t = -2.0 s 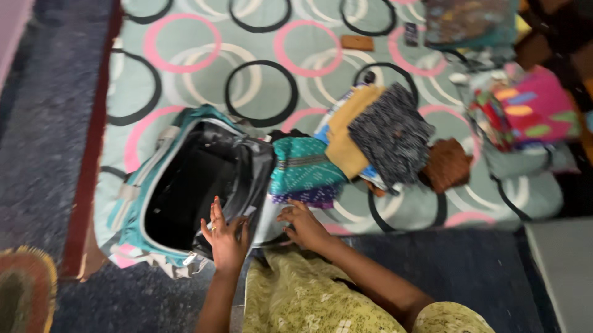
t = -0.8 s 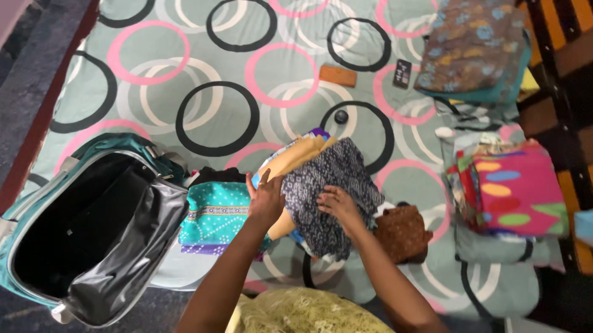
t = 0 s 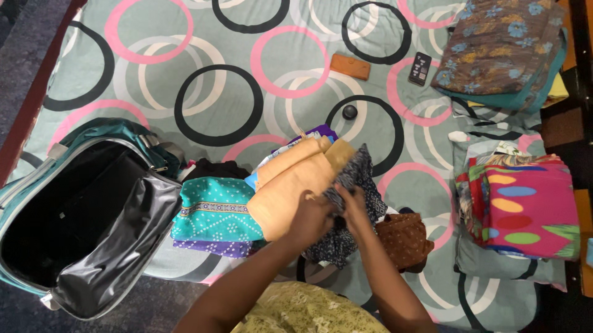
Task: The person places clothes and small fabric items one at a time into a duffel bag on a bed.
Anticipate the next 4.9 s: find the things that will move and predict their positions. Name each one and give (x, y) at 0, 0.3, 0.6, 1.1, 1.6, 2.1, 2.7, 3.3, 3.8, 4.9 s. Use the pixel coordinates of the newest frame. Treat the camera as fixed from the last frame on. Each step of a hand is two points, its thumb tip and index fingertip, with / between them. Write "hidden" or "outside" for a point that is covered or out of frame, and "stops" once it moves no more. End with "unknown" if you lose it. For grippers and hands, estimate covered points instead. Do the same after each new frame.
navy and white patterned garment: (350, 203) (357, 217) (322, 232) (173, 257) (142, 284) (141, 240) (124, 239) (102, 223) (148, 212) (132, 208)
teal duffel bag: (88, 217) (88, 217) (88, 217) (88, 217) (88, 217) (88, 217) (88, 217) (88, 217) (90, 215) (111, 209)
left hand: (328, 219)/(335, 211) (339, 220)/(333, 220) (298, 197)/(314, 199) (170, 235)/(201, 228) (102, 258)/(145, 242) (84, 268)/(81, 227) (66, 251)/(90, 250) (58, 258)/(51, 244) (27, 269)/(23, 248) (1, 249)/(9, 228)
right hand: (339, 187)/(342, 185) (364, 210)/(363, 208) (321, 232)/(325, 217) (248, 223)/(262, 200) (189, 267)/(189, 245) (188, 231)/(187, 211) (156, 202)/(157, 202) (125, 192)/(127, 184) (110, 233)/(111, 216) (99, 265)/(108, 250)

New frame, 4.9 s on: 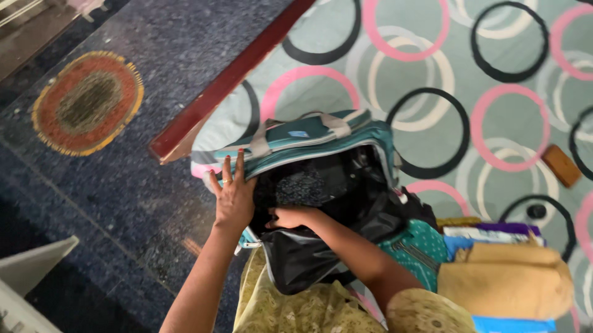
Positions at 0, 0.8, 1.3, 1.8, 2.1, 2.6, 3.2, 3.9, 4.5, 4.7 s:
navy and white patterned garment: (310, 188) (295, 189) stops
bundle of tan, blue and white clothes: (503, 282) (497, 279) (488, 274) (504, 281) (496, 269) (503, 278) (487, 276) (482, 293) (470, 287) (466, 278)
teal duffel bag: (310, 190) (297, 167) stops
left hand: (248, 196)/(257, 178) (429, 272)/(439, 263) (467, 292)/(474, 282) (494, 304)/(511, 270) (486, 287)/(493, 271) (495, 302)/(500, 283) (466, 269)/(462, 267) (475, 277)/(463, 269) (464, 267)/(453, 265) (466, 266)/(456, 267)
right hand: (269, 228)/(271, 211) (461, 287)/(462, 277) (480, 293)/(482, 291) (498, 290)/(519, 283) (500, 297)/(508, 283) (522, 293)/(510, 280) (513, 282)/(541, 275) (516, 308)/(522, 296) (480, 305)/(521, 281) (485, 292)/(511, 268)

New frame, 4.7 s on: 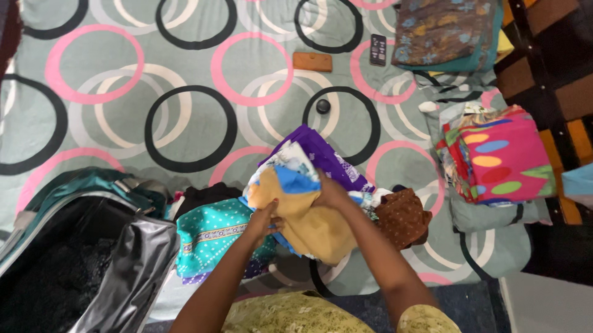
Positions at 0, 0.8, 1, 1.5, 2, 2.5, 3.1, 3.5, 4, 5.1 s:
bundle of tan, blue and white clothes: (298, 205) (301, 208) (279, 198) (135, 214) (108, 252) (139, 276) (137, 234) (151, 230) (101, 236) (125, 221)
teal duffel bag: (85, 252) (85, 252) (85, 252) (78, 288) (102, 298) (96, 275) (88, 272) (84, 273) (108, 272) (76, 276)
left hand: (276, 202)/(280, 206) (202, 231)/(207, 224) (112, 257)/(114, 252) (25, 278)/(26, 271) outside outside outside outside (132, 281)/(137, 280) (172, 230)/(174, 221)
right hand: (311, 205)/(318, 168) (320, 201)/(313, 193) (300, 194)/(293, 183) (148, 211)/(140, 193) (115, 238)/(111, 228) (136, 252)/(134, 245) (133, 246)/(126, 236) (147, 230)/(144, 220) (149, 278)/(142, 265) (148, 230)/(157, 213)

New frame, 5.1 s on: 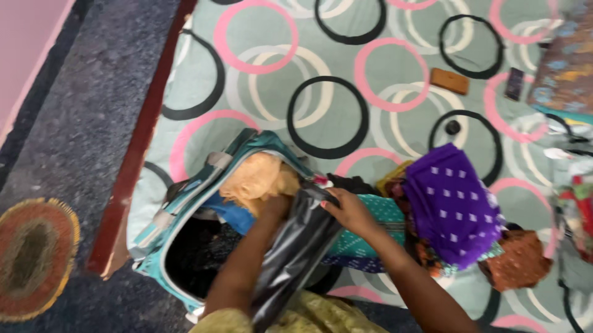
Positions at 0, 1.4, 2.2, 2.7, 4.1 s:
purple garment with white motifs: (454, 203) (440, 200) (447, 204) (448, 209) (286, 259)
left hand: (294, 206)/(293, 198) (417, 218)/(411, 213) (421, 243)/(411, 220) (416, 239)/(409, 229) (204, 274)/(230, 252)
right hand: (323, 205)/(325, 191) (458, 204)/(482, 186) (461, 204)/(473, 193) (462, 212)/(458, 185) (306, 208)/(293, 196)

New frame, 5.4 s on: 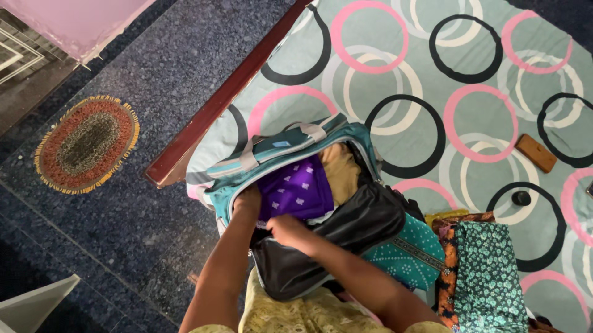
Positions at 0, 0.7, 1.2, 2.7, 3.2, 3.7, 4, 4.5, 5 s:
purple garment with white motifs: (295, 191) (288, 196) (285, 202) (294, 202) stops
green floral garment: (488, 276) (488, 276) (488, 276) (492, 275) (478, 271) (504, 282) (539, 278) (378, 237) (297, 247)
teal duffel bag: (301, 202) (301, 202) (299, 205) (287, 192) stops
left hand: (257, 189)/(254, 171) (265, 182)/(269, 162) (262, 220)/(252, 207) (437, 279)/(439, 249) (426, 273)/(426, 248) (426, 275)/(424, 252) (412, 248)/(405, 243) (319, 223)/(343, 215) (261, 231)/(261, 217)
right hand: (276, 228)/(272, 223) (313, 216)/(308, 206) (311, 226)/(312, 228) (489, 282)/(508, 274) (484, 281)/(506, 268) (506, 290)/(522, 262) (554, 295)/(541, 262) (416, 244)/(403, 221) (367, 201)/(357, 193)

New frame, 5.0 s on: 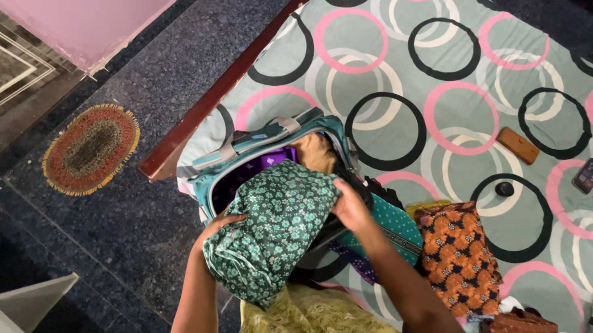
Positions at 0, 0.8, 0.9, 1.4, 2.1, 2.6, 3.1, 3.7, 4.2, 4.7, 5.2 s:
green floral garment: (271, 227) (289, 169) (291, 171) (301, 182) (298, 168) (287, 165) stops
orange and navy floral garment: (459, 259) (459, 259) (459, 259) (459, 259) (459, 259) (459, 259) (463, 257) (477, 257) (460, 258) (452, 258) (461, 262)
teal duffel bag: (269, 176) (269, 176) (269, 176) (269, 176) (270, 188) (260, 180) stops
left hand: (240, 215)/(242, 204) (257, 171)/(250, 161) (262, 169)/(258, 161) (264, 177)/(264, 171) (281, 189)/(279, 170) (384, 227)/(387, 213) (401, 250)/(402, 235) (405, 251)/(404, 236) (400, 255)/(399, 240) (389, 257)/(387, 242) (393, 256)/(391, 240)
right hand: (338, 182)/(329, 177) (322, 159)/(315, 152) (325, 161)/(320, 155) (343, 179)/(347, 174) (363, 224)/(357, 217) (441, 272)/(437, 269) (453, 265)/(482, 251) (469, 260)/(481, 253) (462, 259)/(461, 247) (451, 262)/(466, 246) (446, 264)/(462, 249)

